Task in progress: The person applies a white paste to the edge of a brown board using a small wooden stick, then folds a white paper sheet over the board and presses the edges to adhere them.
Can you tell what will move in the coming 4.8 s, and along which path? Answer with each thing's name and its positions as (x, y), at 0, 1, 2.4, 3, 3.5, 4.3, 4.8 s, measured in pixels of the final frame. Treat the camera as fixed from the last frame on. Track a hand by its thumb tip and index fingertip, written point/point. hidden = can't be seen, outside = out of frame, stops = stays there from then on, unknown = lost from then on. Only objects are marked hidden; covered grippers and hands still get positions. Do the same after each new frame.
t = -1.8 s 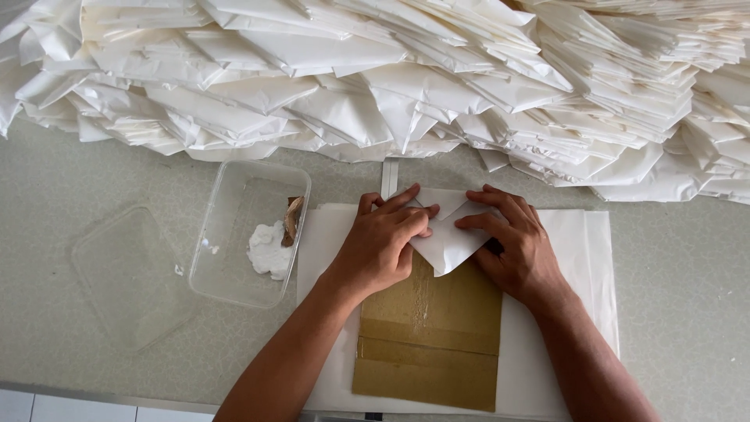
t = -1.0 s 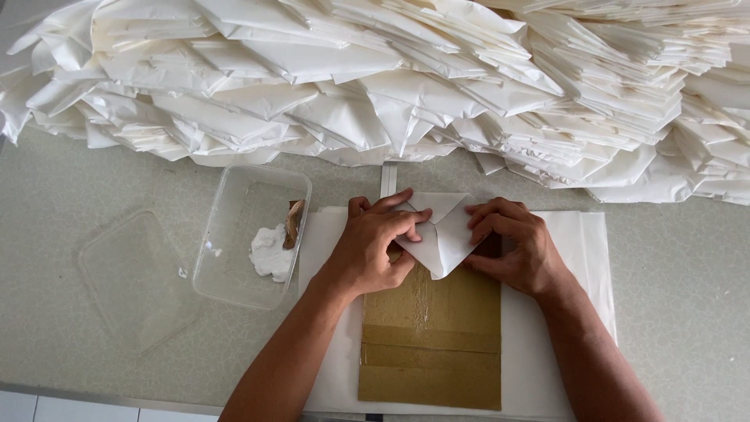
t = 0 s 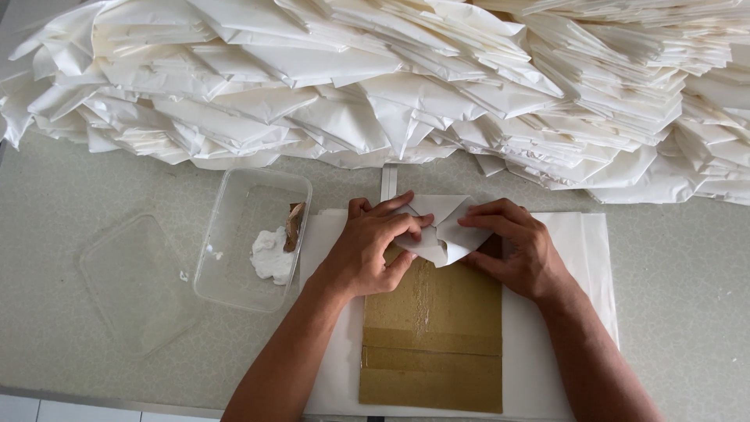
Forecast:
left hand: (410, 256)/(414, 247) (417, 251)/(418, 248) (418, 235)/(408, 239) (423, 229)/(413, 235) (423, 226)/(418, 223) (430, 225)/(426, 223) (431, 223)/(429, 225)
right hand: (462, 255)/(464, 226) (466, 255)/(471, 246) (458, 235)/(463, 236) (454, 231)/(465, 236) (450, 231)/(442, 222) stops

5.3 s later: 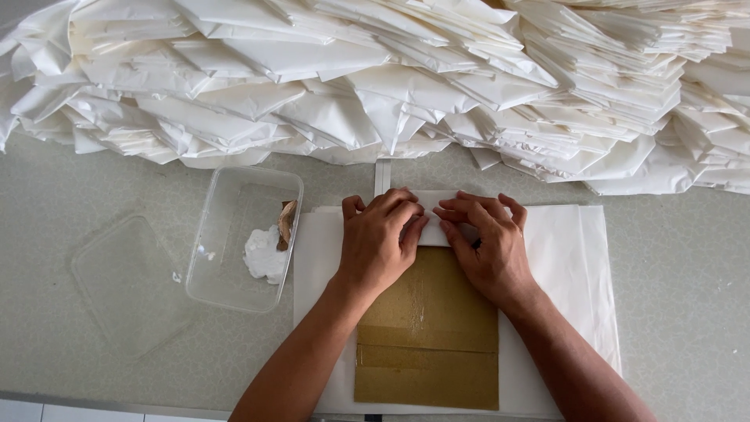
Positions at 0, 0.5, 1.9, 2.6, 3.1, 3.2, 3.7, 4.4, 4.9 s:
left hand: (425, 216)/(422, 217) (424, 216)/(425, 213) (399, 246)/(418, 210) (381, 236)/(409, 215) (398, 233)/(419, 223) (394, 235)/(419, 224) (387, 238)/(419, 224) (381, 240)/(417, 222) (382, 242)/(416, 224)
right hand: (442, 222)/(441, 211) (444, 224)/(439, 211) (435, 237)/(428, 214) (438, 231)/(426, 211) (437, 238)/(445, 216) (446, 237)/(458, 222) (438, 238)/(455, 228) (443, 243)/(471, 231) (401, 240)/(428, 225)

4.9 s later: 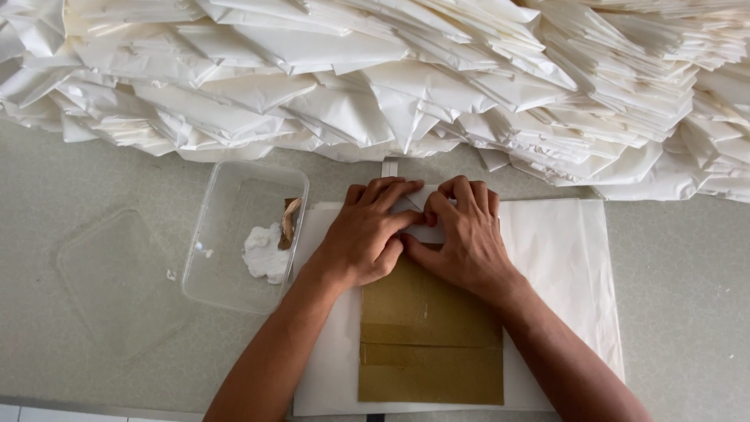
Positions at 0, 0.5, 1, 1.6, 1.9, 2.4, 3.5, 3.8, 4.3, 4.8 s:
folded white paper sheet: (425, 216) (439, 214) (427, 215) (441, 214) (436, 214) (434, 213) (429, 216) stops
left hand: (389, 243)/(424, 225) (388, 241)/(426, 222) (387, 243)/(428, 221) (390, 242)/(428, 219) (388, 243)/(426, 219) (388, 242)/(428, 220) (402, 235)/(414, 201) (371, 221)/(398, 198) (396, 210)/(394, 199) (401, 218)/(396, 199)
right hand: (407, 241)/(436, 227) (465, 248)/(491, 236) (403, 247)/(441, 225) (471, 242)/(478, 224) (454, 235)/(441, 206) (450, 223)/(439, 192) (444, 211)/(438, 190) stops

